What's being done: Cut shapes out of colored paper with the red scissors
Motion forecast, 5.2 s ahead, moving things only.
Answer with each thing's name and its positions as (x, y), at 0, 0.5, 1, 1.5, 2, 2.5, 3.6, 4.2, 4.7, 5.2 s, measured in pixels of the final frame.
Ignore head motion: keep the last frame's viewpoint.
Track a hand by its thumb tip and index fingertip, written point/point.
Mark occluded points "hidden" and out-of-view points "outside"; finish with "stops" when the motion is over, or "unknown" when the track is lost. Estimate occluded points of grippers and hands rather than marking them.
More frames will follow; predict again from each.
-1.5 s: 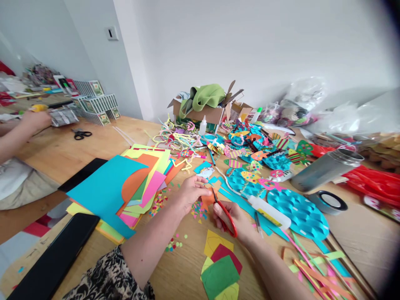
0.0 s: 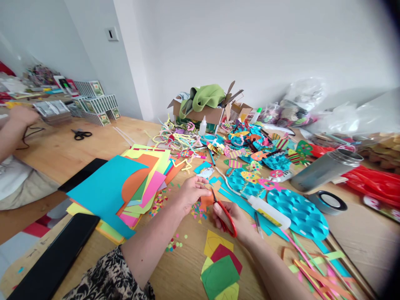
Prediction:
small orange paper piece: (207, 198) (207, 198) (207, 199) (207, 199) (207, 199) (207, 198) (205, 189) stops

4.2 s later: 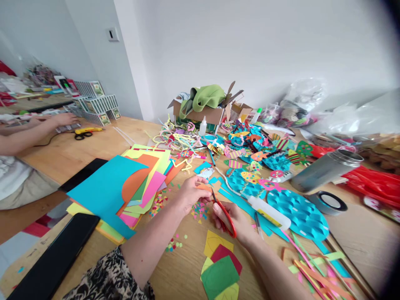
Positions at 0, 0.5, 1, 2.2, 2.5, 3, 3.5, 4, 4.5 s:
small orange paper piece: (205, 189) (205, 189) (205, 189) (205, 190) (205, 189) (204, 187) (206, 192) (208, 196) (208, 198)

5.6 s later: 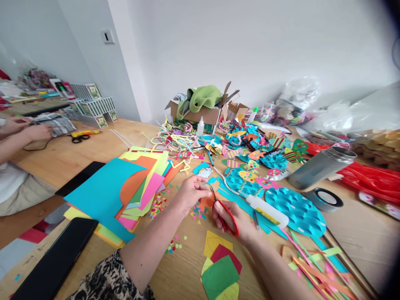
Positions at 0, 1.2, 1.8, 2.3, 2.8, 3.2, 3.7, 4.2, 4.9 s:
red-handled scissors: (223, 210) (222, 209) (222, 210) (223, 210) (240, 193) (229, 193) (320, 269) (278, 230) (242, 196)
small orange paper piece: (207, 198) (207, 200) (207, 199) (205, 198) (197, 183) (201, 189) (213, 198) (219, 208) (223, 202)
left hand: (214, 194)/(208, 183) (214, 194)/(208, 184) (213, 195)/(208, 183) (213, 192)/(206, 182) (201, 176)/(194, 169) (209, 183)/(201, 172) (218, 192)/(211, 177) (224, 203)/(217, 183) (217, 195)/(211, 179)
right hand: (211, 202)/(215, 220) (212, 201)/(214, 220) (209, 203)/(215, 220) (211, 202)/(218, 219) (222, 190)/(230, 193) (231, 199)/(229, 200) (306, 286)/(310, 284) unknown

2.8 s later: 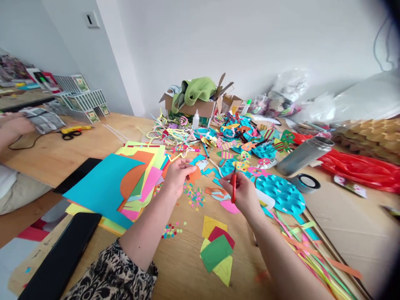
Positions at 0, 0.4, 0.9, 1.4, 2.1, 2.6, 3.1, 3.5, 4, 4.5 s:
red-handled scissors: (234, 182) (224, 182) (298, 238) (266, 211) (235, 184) (225, 184) (226, 180) (232, 196) (242, 189) (257, 186)
small orange paper piece: (194, 174) (199, 180) (211, 188) (217, 196) (219, 191) stops
left hand: (199, 168)/(192, 162) (206, 173)/(198, 164) (214, 181)/(207, 169) (220, 190)/(213, 173) (213, 184)/(207, 170) (207, 174)/(200, 165) (206, 174)/(201, 166) (203, 195)/(219, 195) (211, 213)/(217, 215) (216, 241)/(227, 247)
right hand: (218, 180)/(225, 182) (226, 187)/(224, 188) (286, 252)/(290, 250) unknown

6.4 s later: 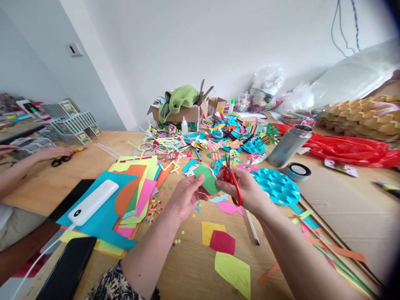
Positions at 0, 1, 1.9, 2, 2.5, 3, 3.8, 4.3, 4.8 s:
red-handled scissors: (231, 180) (253, 168) (238, 177) (231, 181) (227, 185) (212, 197) stops
green paper piece: (207, 179) (223, 162) (210, 170) (205, 175) (197, 174) (188, 173) stops
left hand: (204, 174)/(208, 182) (218, 189)/(209, 179) (212, 179)/(211, 184) (213, 180)/(211, 181) (211, 183)/(209, 181) (201, 174)/(198, 181) stops
right hand: (214, 186)/(220, 181) (230, 168)/(234, 166) (216, 179)/(223, 174) (211, 183)/(218, 178) (206, 183)/(212, 183) (198, 189)/(202, 202) (195, 192)/(205, 204) stops

